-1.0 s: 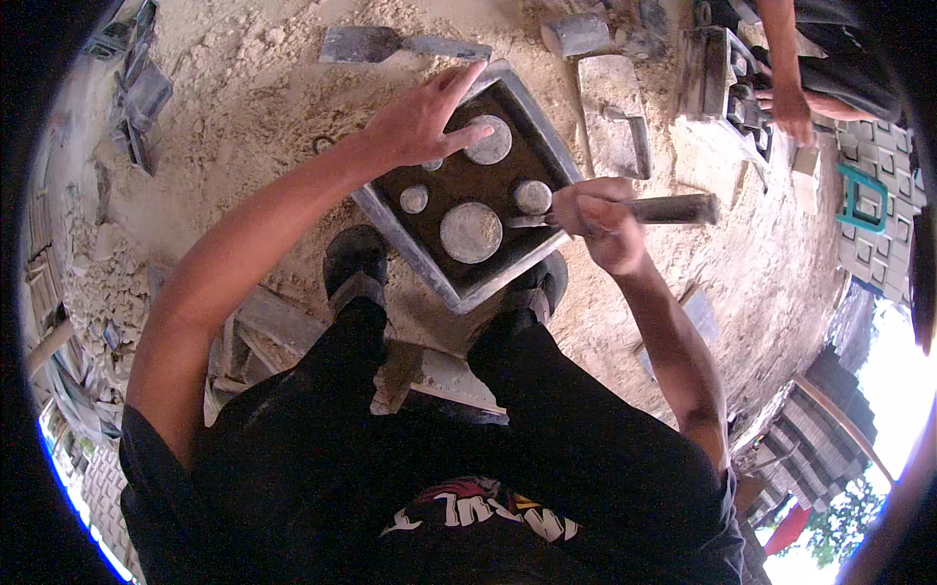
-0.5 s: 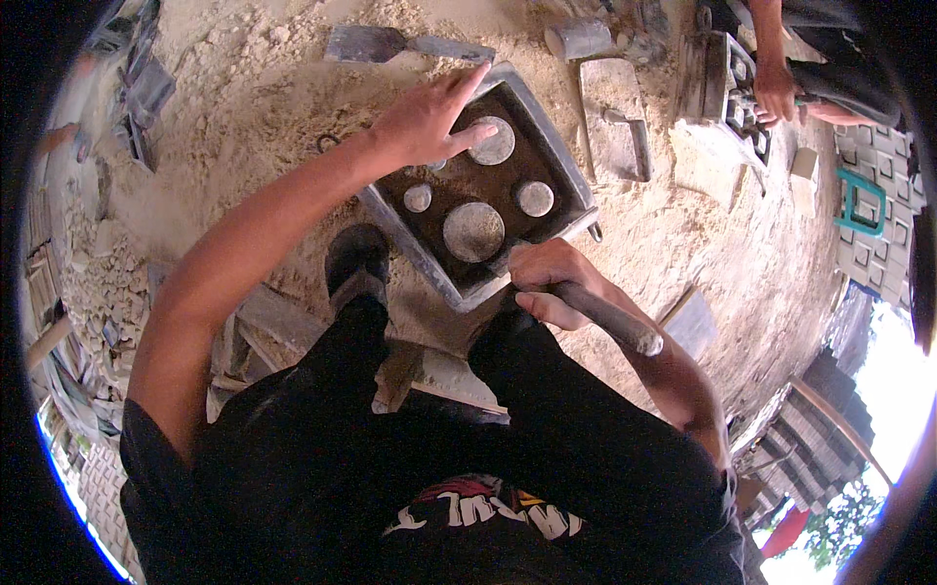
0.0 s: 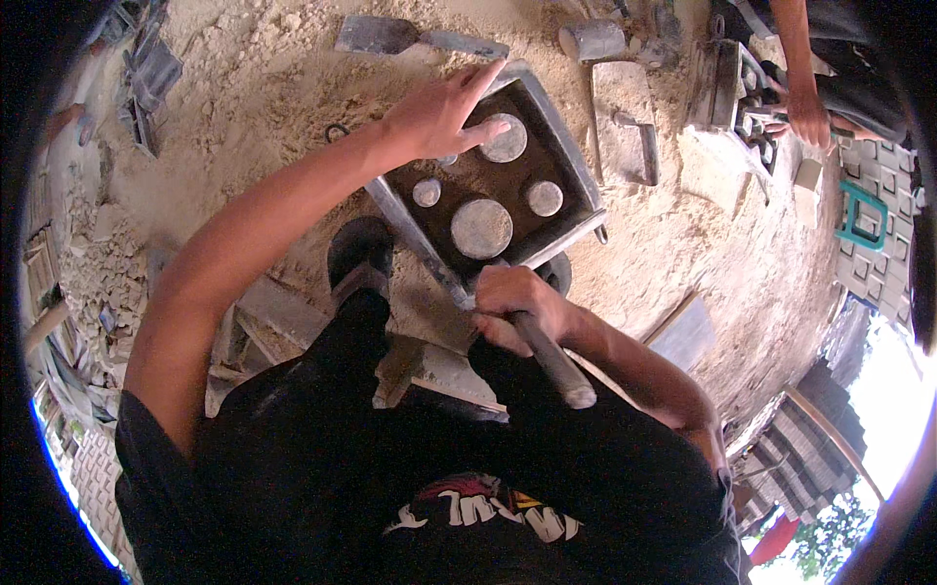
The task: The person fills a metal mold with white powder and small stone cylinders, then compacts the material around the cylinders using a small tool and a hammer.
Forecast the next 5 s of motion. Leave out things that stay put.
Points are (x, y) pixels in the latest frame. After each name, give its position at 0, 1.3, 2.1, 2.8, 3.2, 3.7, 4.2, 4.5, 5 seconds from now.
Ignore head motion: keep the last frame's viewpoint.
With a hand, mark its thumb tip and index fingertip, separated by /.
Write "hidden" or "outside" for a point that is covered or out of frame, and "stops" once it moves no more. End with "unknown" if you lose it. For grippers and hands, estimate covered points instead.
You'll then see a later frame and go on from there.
metal tamping tool with a long dark handle: (527, 331) (589, 276) (649, 161) (632, 172) (609, 200) (564, 188) (544, 170) (540, 180) (571, 209)
left hand: (501, 124)/(499, 58) (503, 124)/(500, 58) (501, 127)/(495, 59) (501, 126)/(494, 62) (502, 122)/(496, 60) (492, 131)/(491, 64) (452, 155)/(435, 102) (451, 159)/(445, 113) (450, 152)/(441, 106)
right hand: (485, 335)/(500, 327) (546, 299)/(555, 261) (603, 138)/(621, 142) (612, 155)/(597, 176) (558, 188)/(584, 206) (504, 132)/(518, 192) (482, 128)/(488, 164) (493, 136)/(493, 183) (540, 164)/(539, 202)

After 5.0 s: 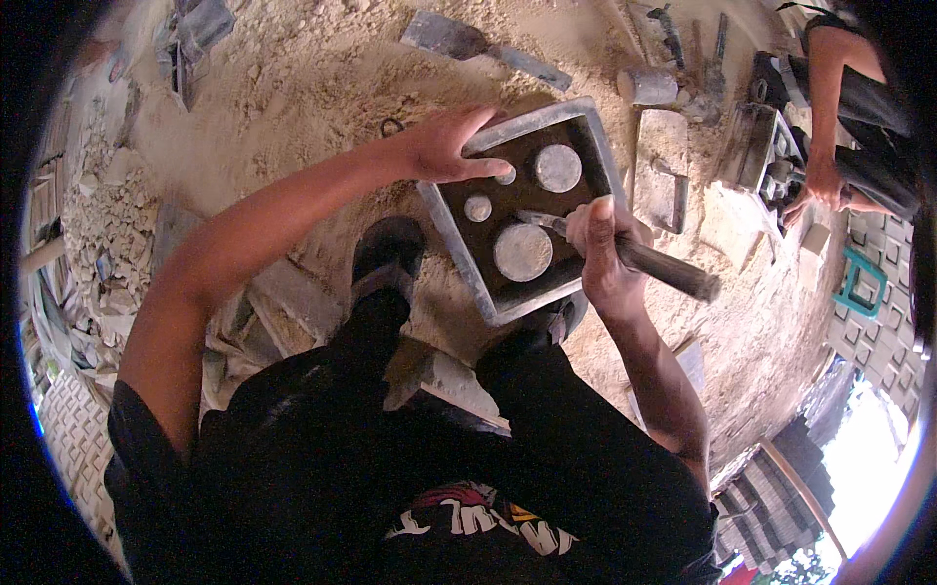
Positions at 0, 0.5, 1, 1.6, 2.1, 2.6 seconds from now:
metal tamping tool with a long dark handle: (622, 250) (618, 224) (599, 151) (628, 197) (622, 221) (610, 238)
left hand: (504, 171)/(500, 122) (511, 123)/(516, 93) (503, 179)/(513, 110) (498, 177)/(509, 115) (516, 166)/(501, 114) (507, 167)/(504, 113)
right hand: (604, 205)/(592, 238) (585, 181)/(576, 208) (555, 108)/(551, 129) (610, 151)/(581, 178) (582, 191)/(585, 229) (556, 235)/(575, 243)

